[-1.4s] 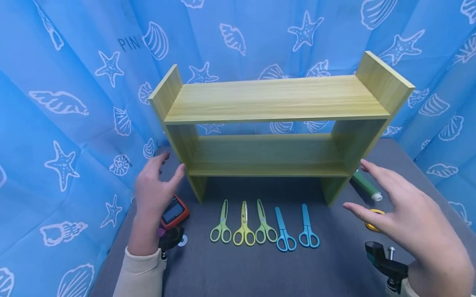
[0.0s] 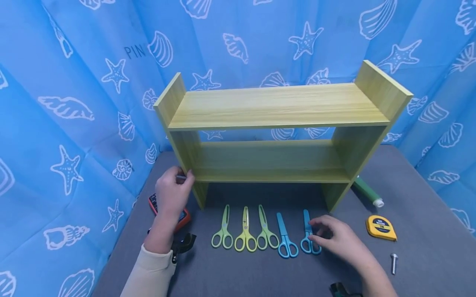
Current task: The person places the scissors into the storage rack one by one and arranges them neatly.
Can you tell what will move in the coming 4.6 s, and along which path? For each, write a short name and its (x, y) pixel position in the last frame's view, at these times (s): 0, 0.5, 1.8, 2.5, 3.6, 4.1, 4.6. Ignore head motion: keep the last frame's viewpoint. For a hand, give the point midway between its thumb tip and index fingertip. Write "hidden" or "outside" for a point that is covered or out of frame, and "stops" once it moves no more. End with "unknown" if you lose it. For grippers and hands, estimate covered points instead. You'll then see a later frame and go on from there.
blue scissors: (309, 233) (309, 234) (340, 207) (342, 123) (189, 96) (188, 106) (189, 107)
right hand: (313, 231) (317, 240) (359, 220) (364, 134) (205, 105) (200, 109) (217, 99)

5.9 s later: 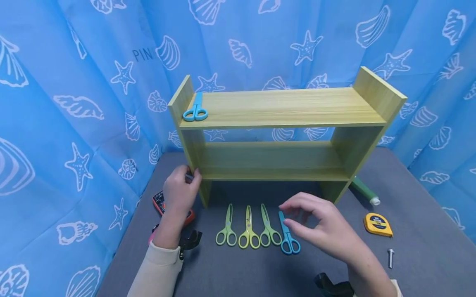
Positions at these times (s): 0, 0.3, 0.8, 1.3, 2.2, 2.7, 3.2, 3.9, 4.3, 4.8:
blue scissors: (286, 233) (286, 233) (286, 234) (286, 234) (301, 224) (314, 188) (301, 116) (233, 85) (221, 102) (219, 107)
right hand: (287, 216) (287, 234) (295, 240) (299, 244) (315, 234) (333, 201) (319, 125) (250, 92) (240, 107) (238, 108)

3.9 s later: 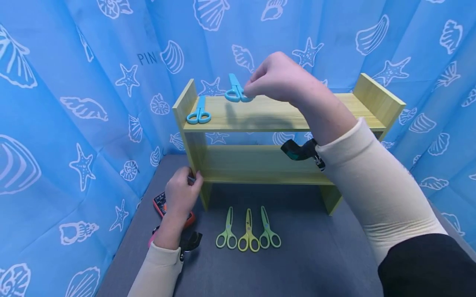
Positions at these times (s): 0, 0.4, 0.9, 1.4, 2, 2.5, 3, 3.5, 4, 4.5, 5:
blue scissors: (237, 89) (224, 105) (222, 110) stops
light green scissors: (267, 229) (267, 229) (267, 229) (267, 229) (267, 229) (267, 229) (267, 229) (267, 229) (267, 229) (268, 230) (279, 228)
right hand: (253, 96) (243, 110) (241, 111) (265, 102) (297, 142) (300, 180) (295, 211) (285, 232) (279, 235) (281, 238) (293, 235)

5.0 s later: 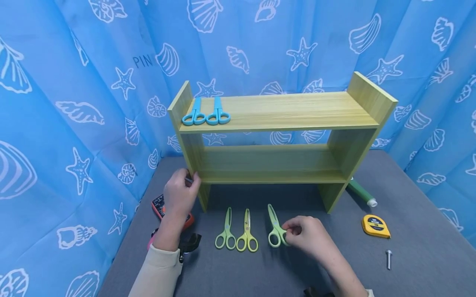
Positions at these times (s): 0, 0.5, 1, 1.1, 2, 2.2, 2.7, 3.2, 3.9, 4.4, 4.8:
light green scissors: (276, 227) (291, 218) (302, 192) (303, 184) (259, 100) (249, 99) (243, 109) stops
right hand: (291, 233) (306, 224) (319, 200) (322, 192) (276, 105) (262, 103) (255, 111) (272, 110) (300, 167) (283, 206) (267, 225)

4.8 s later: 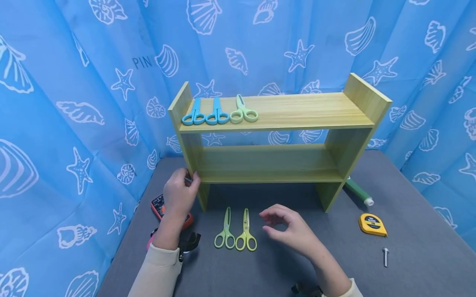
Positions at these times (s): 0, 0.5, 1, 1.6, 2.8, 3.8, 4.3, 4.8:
yellow scissors: (246, 231) (246, 231) (247, 232) (268, 233) (314, 154) (272, 107) stops
right hand: (266, 224) (255, 237) (260, 242) (285, 242) (333, 164) (287, 108) (290, 103) (309, 120)

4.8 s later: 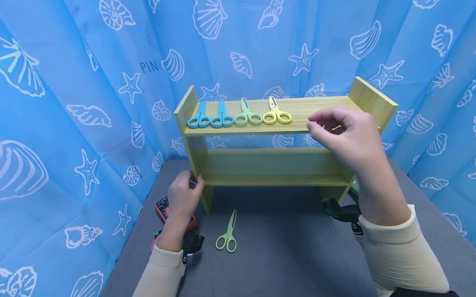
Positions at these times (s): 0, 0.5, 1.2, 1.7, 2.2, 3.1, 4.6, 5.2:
light green scissors: (229, 233) (229, 233) (229, 233) (229, 233) (230, 231) (262, 244) (338, 113) (307, 107)
right hand: (313, 123) (305, 177) (266, 224) (237, 240) (241, 245) (279, 254) (359, 119) (325, 108)

